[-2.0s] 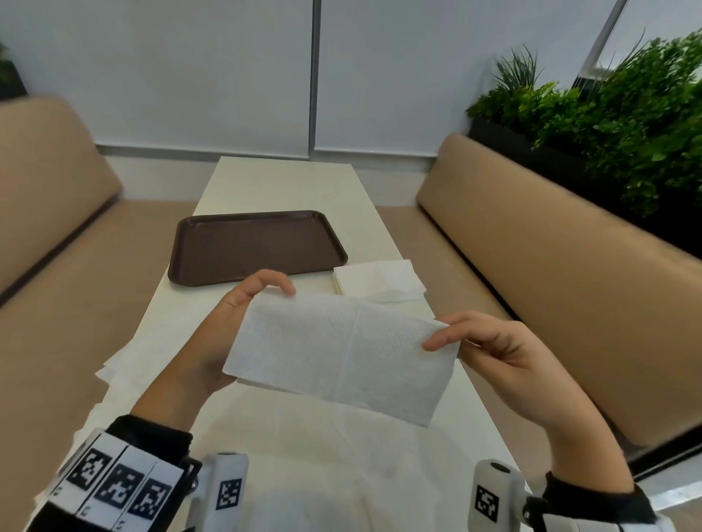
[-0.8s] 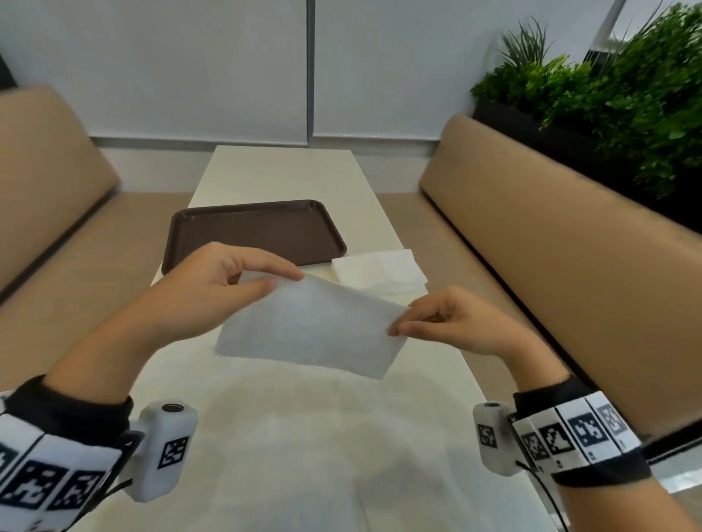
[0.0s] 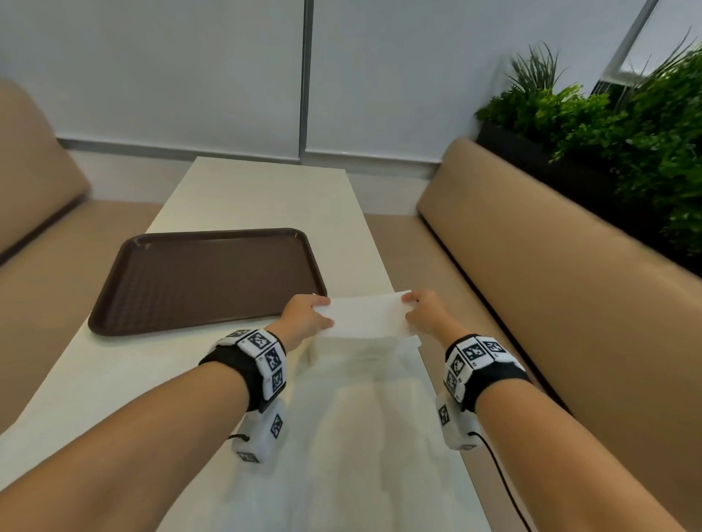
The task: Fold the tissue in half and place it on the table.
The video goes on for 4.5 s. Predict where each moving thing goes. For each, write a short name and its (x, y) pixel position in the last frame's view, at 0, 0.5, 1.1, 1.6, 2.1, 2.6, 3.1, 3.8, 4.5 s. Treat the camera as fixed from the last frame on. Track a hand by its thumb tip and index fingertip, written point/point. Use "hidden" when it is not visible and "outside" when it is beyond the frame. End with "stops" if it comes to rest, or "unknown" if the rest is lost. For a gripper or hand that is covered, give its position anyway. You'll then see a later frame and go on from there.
white paper tissue: (365, 316) (362, 328) (354, 338) stops
left hand: (331, 324)/(326, 303) (335, 331)/(325, 312) (181, 454)/(192, 444) outside outside outside outside/(106, 392) (105, 512)/(111, 526) outside
right hand: (414, 317)/(404, 299) (406, 329)/(396, 319) (288, 506)/(296, 449) outside outside outside outside (329, 524)/(328, 432) outside

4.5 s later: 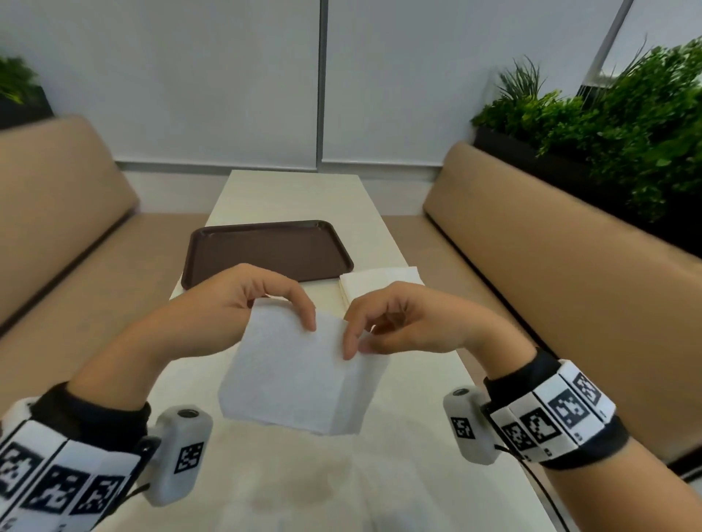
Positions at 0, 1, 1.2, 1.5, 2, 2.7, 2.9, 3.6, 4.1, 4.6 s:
white paper tissue: (305, 371) (375, 270) (383, 278) (382, 285) stops
white paper tissue: hidden hidden hidden hidden hidden (354, 447) (354, 447) (389, 452) (352, 410) (383, 288)
left hand: (293, 319)/(315, 329) (344, 273)/(344, 264) (356, 285)/(351, 274) (363, 296)/(353, 283) (315, 284)/(321, 282) (191, 368)/(206, 355) (193, 371)/(204, 357) (204, 374)/(214, 362) (225, 367)/(230, 355) (296, 347)/(314, 334)
right hand: (356, 342)/(340, 351) (417, 270)/(408, 259) (419, 277)/(409, 267) (418, 283)/(409, 279) (372, 340)/(368, 328) (360, 438)/(373, 371) (359, 436)/(372, 380) (377, 413)/(382, 395) (375, 359)/(375, 368) (423, 248)/(421, 257)

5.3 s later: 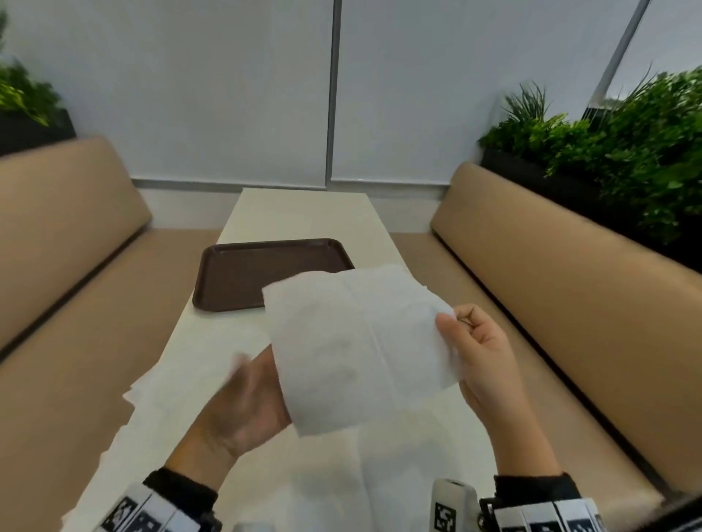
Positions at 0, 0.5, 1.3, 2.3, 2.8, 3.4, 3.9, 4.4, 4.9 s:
white paper tissue: (360, 346) (355, 374) (345, 385) (395, 284) (395, 299) stops
white paper tissue: hidden hidden hidden hidden hidden (397, 471) (425, 399) (392, 330) (364, 330)
left hand: (276, 344)/(335, 323) (299, 377)/(318, 346) (278, 372)/(294, 360) (366, 292)/(363, 283) (368, 309)/(363, 298) (283, 344)/(294, 338) (310, 358)/(307, 333) (338, 342)/(350, 322) (298, 325)/(319, 309)
right hand: (438, 318)/(442, 326) (419, 325)/(413, 308) (435, 373)/(415, 374) (429, 288)/(425, 276) (427, 310)/(420, 300) (385, 459)/(391, 433) (426, 357)/(418, 359) (443, 311)/(438, 288) (427, 346)/(423, 329)

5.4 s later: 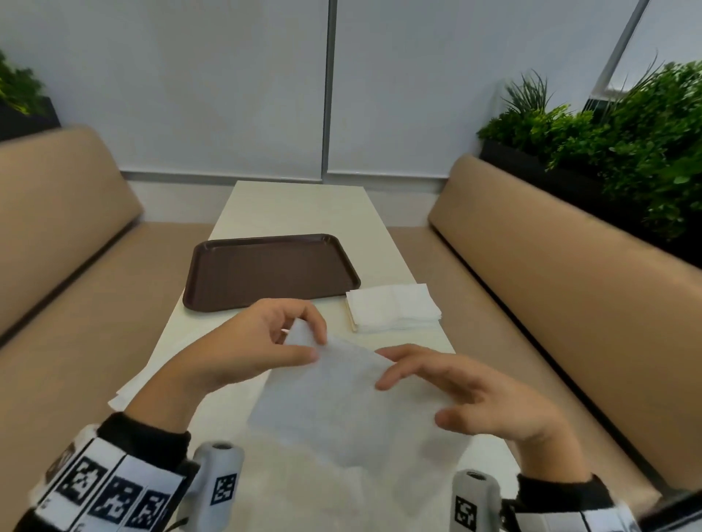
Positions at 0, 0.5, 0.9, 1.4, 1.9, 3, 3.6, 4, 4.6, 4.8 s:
white paper tissue: (351, 400) (388, 320) (395, 284) (393, 298) (405, 296) stops
white paper tissue: hidden hidden hidden hidden hidden (231, 445) (330, 366) (345, 387) (399, 369) (408, 342)
left hand: (322, 355)/(322, 349) (340, 298)/(358, 284) (365, 297)/(363, 282) (363, 311)/(362, 295) (255, 343)/(264, 336) (157, 412)/(163, 379) (282, 332)/(319, 340) (332, 369)/(354, 361) (352, 367)/(362, 364) (364, 339)/(372, 335)
right hand: (427, 415)/(380, 388) (431, 333)/(429, 328) (428, 288)/(420, 274) (431, 311)/(421, 296) (345, 405)/(339, 391) (289, 391)/(267, 375) (370, 361)/(363, 313) (413, 349)/(406, 306) (444, 375)/(430, 359) (444, 350)/(436, 335)

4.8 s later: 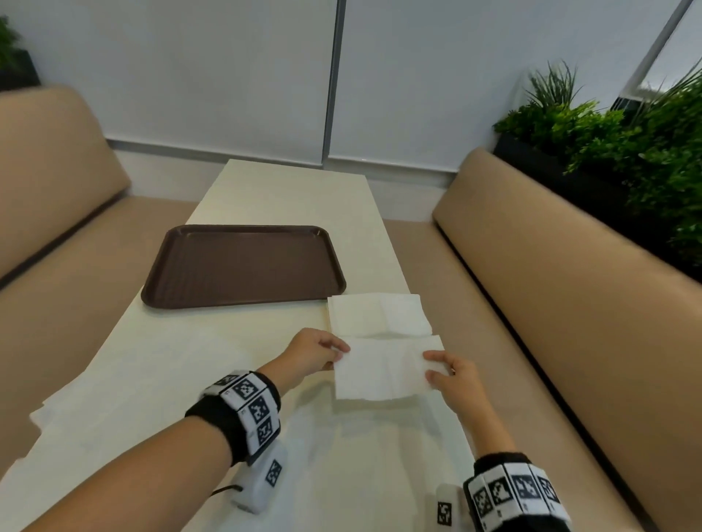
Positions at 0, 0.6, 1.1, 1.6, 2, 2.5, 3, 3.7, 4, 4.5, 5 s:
white paper tissue: (387, 367) (378, 311) (375, 321) stops
white paper tissue: hidden hidden hidden (153, 517) (156, 510) (154, 456) (224, 450) (282, 456) (362, 394) (384, 369) (392, 368)
left hand: (338, 357)/(347, 354) (335, 316)/(342, 304) (233, 328)/(243, 322) outside/(7, 492) outside outside/(124, 444) (119, 502)/(185, 420) (218, 441)/(223, 421) (307, 385)/(315, 376) (345, 372)/(340, 354) (201, 411)/(214, 404)
right hand: (429, 377)/(422, 359) (421, 323)/(414, 322) (354, 328)/(349, 303) (156, 521)/(178, 445) (153, 483)/(168, 441) (255, 344)/(255, 353) (330, 412)/(327, 387) (356, 438)/(363, 409) (414, 396)/(404, 382) (426, 372)/(419, 358) (305, 411)/(301, 387)

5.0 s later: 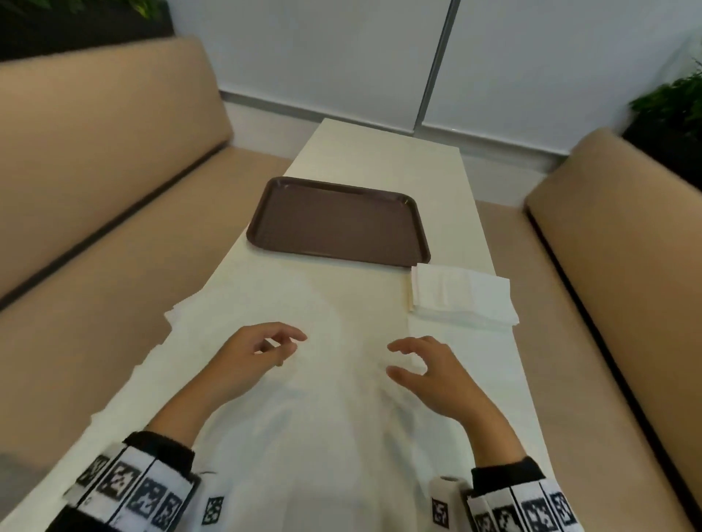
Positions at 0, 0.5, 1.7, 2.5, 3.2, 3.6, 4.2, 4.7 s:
white paper tissue: hidden (268, 457) (304, 373) (335, 415) (308, 414) (408, 374) (457, 345) (453, 351)
left hand: (297, 343)/(310, 340) (114, 422)/(128, 413) (218, 398)/(258, 345) (260, 385)/(264, 362) (320, 390)/(330, 406) (376, 322)/(398, 308) (426, 344)/(428, 325) (423, 341)/(422, 320)
right hand: (387, 367)/(384, 345) (266, 487)/(268, 407) (362, 377)/(368, 327) (443, 377)/(432, 388) (369, 440)/(341, 432) (462, 399)/(463, 393) (508, 352)/(499, 338) (502, 369)/(497, 345)

